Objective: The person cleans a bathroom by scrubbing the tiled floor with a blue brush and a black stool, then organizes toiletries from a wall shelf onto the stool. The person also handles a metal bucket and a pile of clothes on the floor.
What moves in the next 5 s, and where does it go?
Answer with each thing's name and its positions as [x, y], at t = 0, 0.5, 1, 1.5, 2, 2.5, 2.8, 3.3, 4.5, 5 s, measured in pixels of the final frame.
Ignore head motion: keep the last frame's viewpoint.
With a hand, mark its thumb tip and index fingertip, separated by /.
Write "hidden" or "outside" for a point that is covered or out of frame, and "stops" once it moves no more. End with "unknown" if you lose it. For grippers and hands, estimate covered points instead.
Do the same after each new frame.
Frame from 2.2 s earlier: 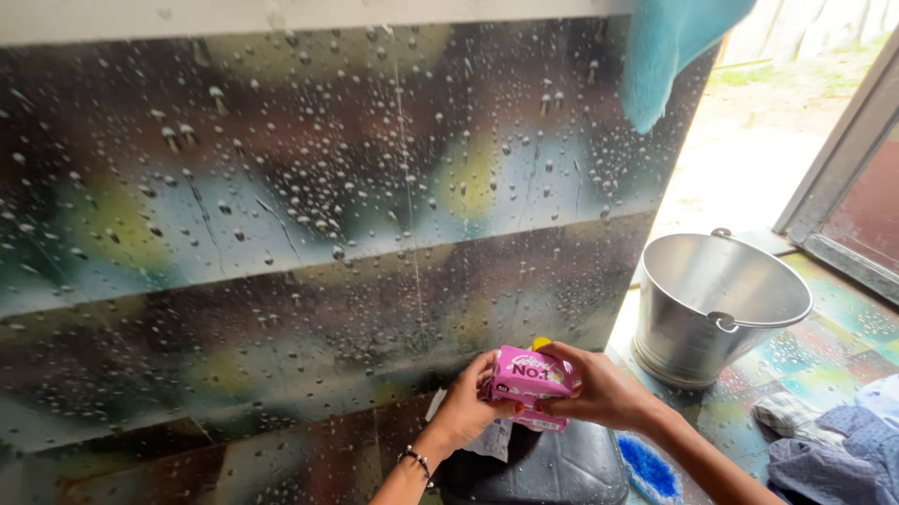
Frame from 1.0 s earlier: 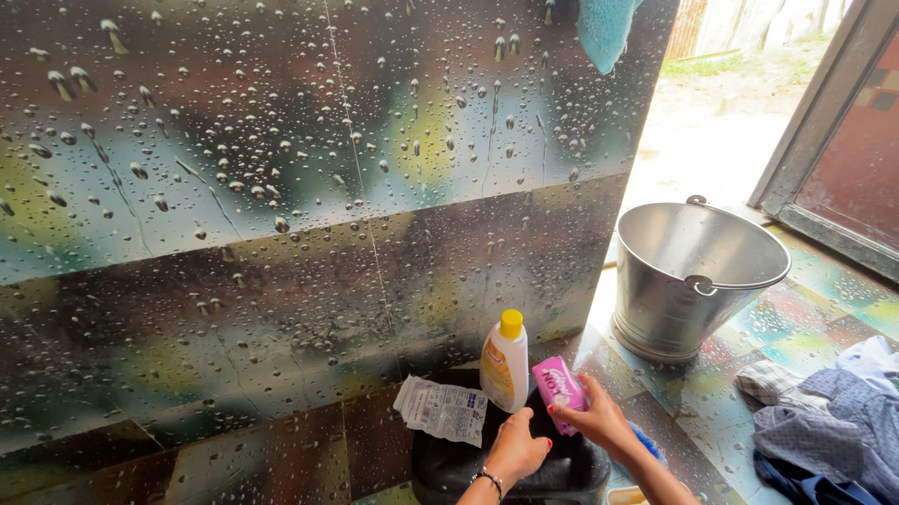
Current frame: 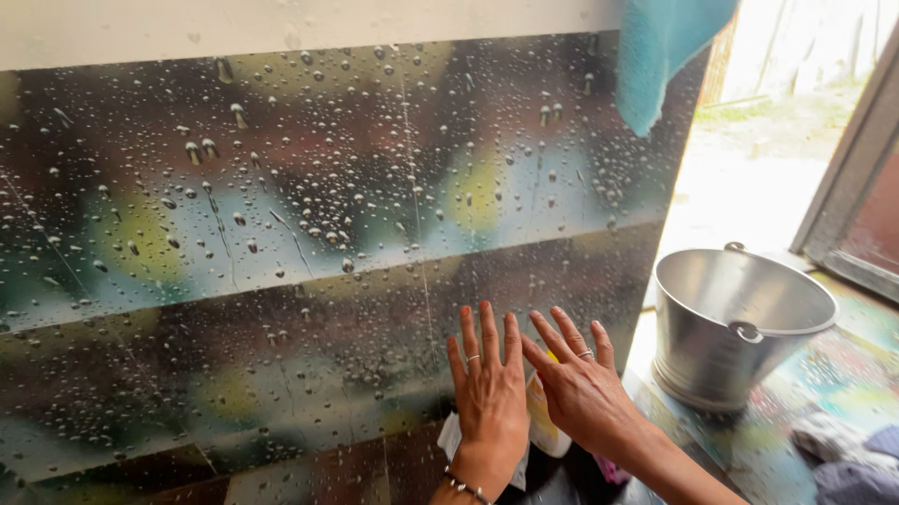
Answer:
left hand: [513, 385]/[508, 308] [423, 242]/[419, 171] outside unknown
right hand: [545, 379]/[518, 323] [464, 249]/[441, 207] outside unknown

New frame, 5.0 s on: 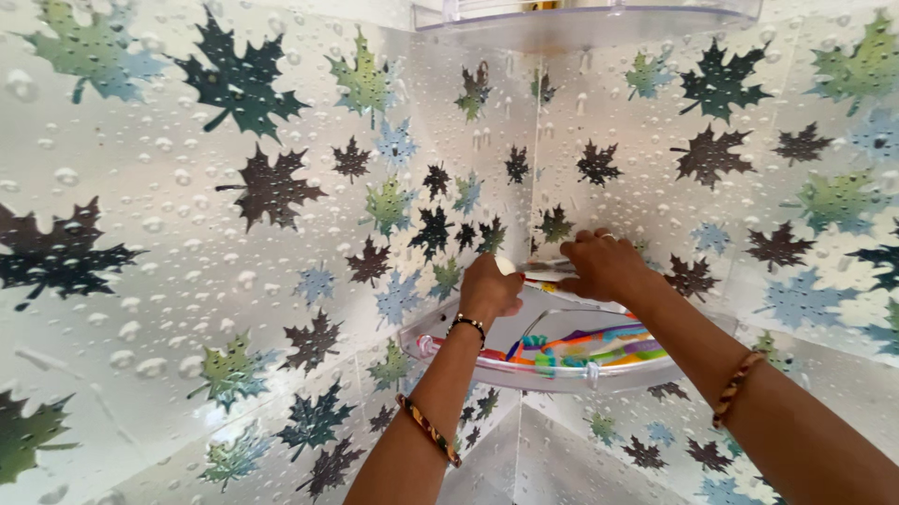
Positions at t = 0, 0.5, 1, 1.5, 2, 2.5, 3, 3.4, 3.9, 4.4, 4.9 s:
white and orange toothpaste tubes: [559, 278] [547, 277] [548, 275] [554, 284] [562, 281] [549, 270] [567, 251] [623, 238] [729, 225] outside outside
small white soap bar: [503, 265] [497, 266] [491, 264] [494, 261] [493, 262] [510, 272] [552, 284] [567, 274] [661, 234] [882, 305] outside
orange-handled tongue cleaner: hidden hidden hidden hidden hidden hidden [469, 303] [508, 290] [726, 315] outside outside
left hand: [520, 278]/[506, 273] [513, 272]/[491, 257] [511, 270]/[489, 254] [509, 269]/[488, 251] [508, 274]/[487, 250] [527, 292]/[510, 265] [567, 306]/[548, 296] [590, 271]/[589, 269] [695, 233]/[679, 228] outside outside
right hand: [565, 291]/[573, 263] [561, 298]/[573, 277] [561, 283]/[561, 267] [554, 311]/[572, 279] [562, 312]/[571, 276] [566, 308]/[565, 271] [582, 288]/[583, 258] [627, 272]/[623, 257] [718, 277]/[712, 242] outside outside

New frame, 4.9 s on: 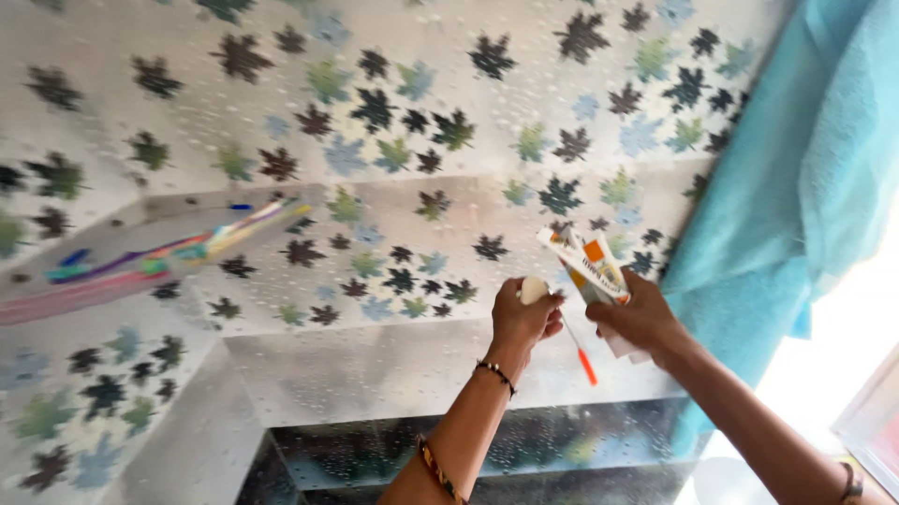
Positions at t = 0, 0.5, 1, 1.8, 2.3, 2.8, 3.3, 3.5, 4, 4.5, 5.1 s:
white and orange toothpaste tubes: [594, 274] [642, 393] outside outside outside outside outside outside outside outside outside
small white soap bar: [532, 290] [606, 397] outside outside outside outside outside outside outside outside outside
orange-handled tongue cleaner: [580, 353] [644, 450] outside outside outside outside outside outside outside stops
left hand: [560, 297]/[540, 286] [618, 405]/[606, 397] outside outside outside outside outside outside outside outside outside
right hand: [588, 313]/[597, 288] [642, 426]/[650, 406] outside outside outside outside outside outside outside outside outside

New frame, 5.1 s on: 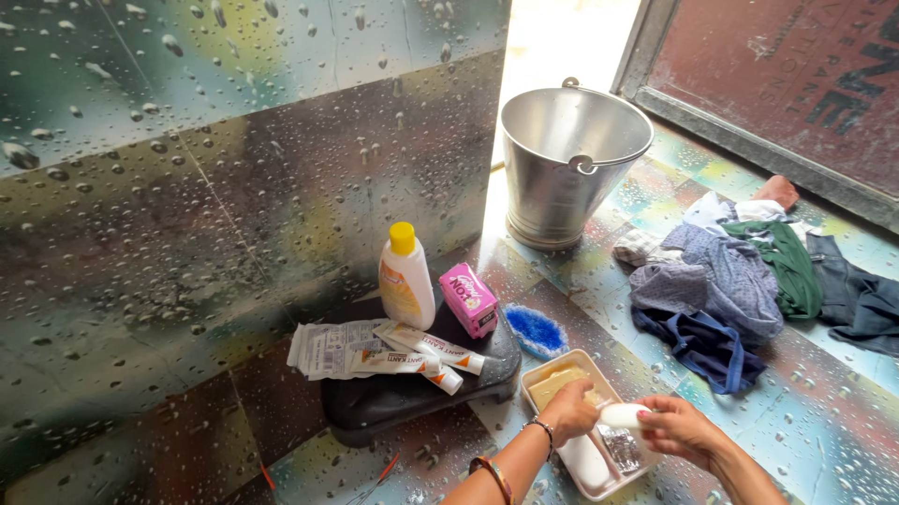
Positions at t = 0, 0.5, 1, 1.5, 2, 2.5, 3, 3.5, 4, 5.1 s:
small white soap bar: [624, 415] [603, 385] [620, 414] [610, 420] hidden hidden hidden hidden hidden hidden
left hand: [593, 415]/[591, 382] [554, 407]/[556, 381] [553, 403]/[551, 378] [554, 399]/[549, 373] [311, 350]/[307, 283] outside unknown
right hand: [638, 417]/[629, 409] [613, 380]/[601, 374] [630, 397]/[618, 396] [615, 354]/[606, 343] [351, 304]/[337, 277] outside unknown

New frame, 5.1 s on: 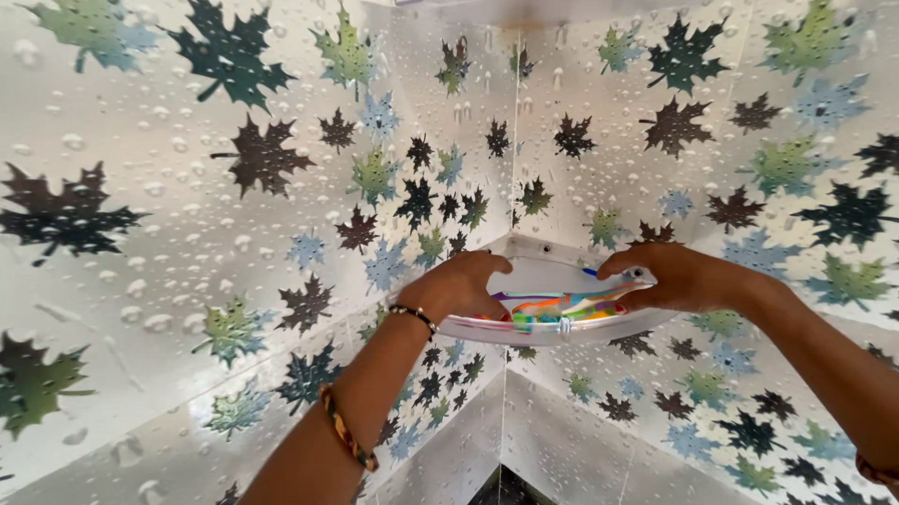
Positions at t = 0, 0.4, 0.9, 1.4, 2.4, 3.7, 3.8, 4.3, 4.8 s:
bunch of colourful toothbrushes: [548, 309] [543, 297] [542, 277] [528, 262] [569, 293] [542, 279] [540, 277] [577, 274] [551, 273]
left hand: [500, 323]/[506, 268] [499, 317]/[503, 272] [484, 293]/[481, 265] [471, 267]/[468, 260] [522, 271]/[519, 262] [468, 243]/[469, 235] [464, 245]/[467, 241] [520, 245]/[521, 242] [562, 225]/[578, 202]
right hand: [612, 309]/[596, 275] [591, 308]/[577, 271] [597, 303]/[589, 275] [562, 289]/[565, 271] [572, 283]/[582, 270] [526, 272]/[533, 262] [521, 280]/[528, 266] [561, 278]/[578, 270] [588, 231]/[600, 218]

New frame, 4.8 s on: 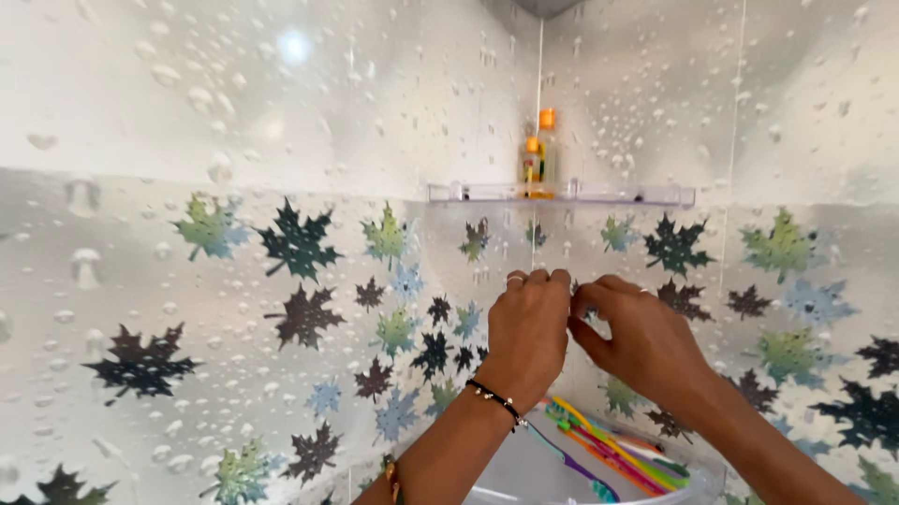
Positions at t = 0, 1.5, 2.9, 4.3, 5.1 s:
tall oil bottle with orange cap: [548, 151] [564, 151] [535, 150] [498, 130] [498, 130]
small oil bottle with orange cap: [532, 167] [532, 167] [503, 168] [479, 149] [479, 149]
left hand: [548, 323]/[559, 300] [511, 158]/[517, 129] [519, 160]/[503, 149] [516, 191]/[504, 167] [766, 368]/[767, 295]
right hand: [574, 326]/[582, 313] [559, 162]/[579, 137] [516, 146]/[529, 162] [570, 176]/[565, 156] [796, 360]/[782, 323]

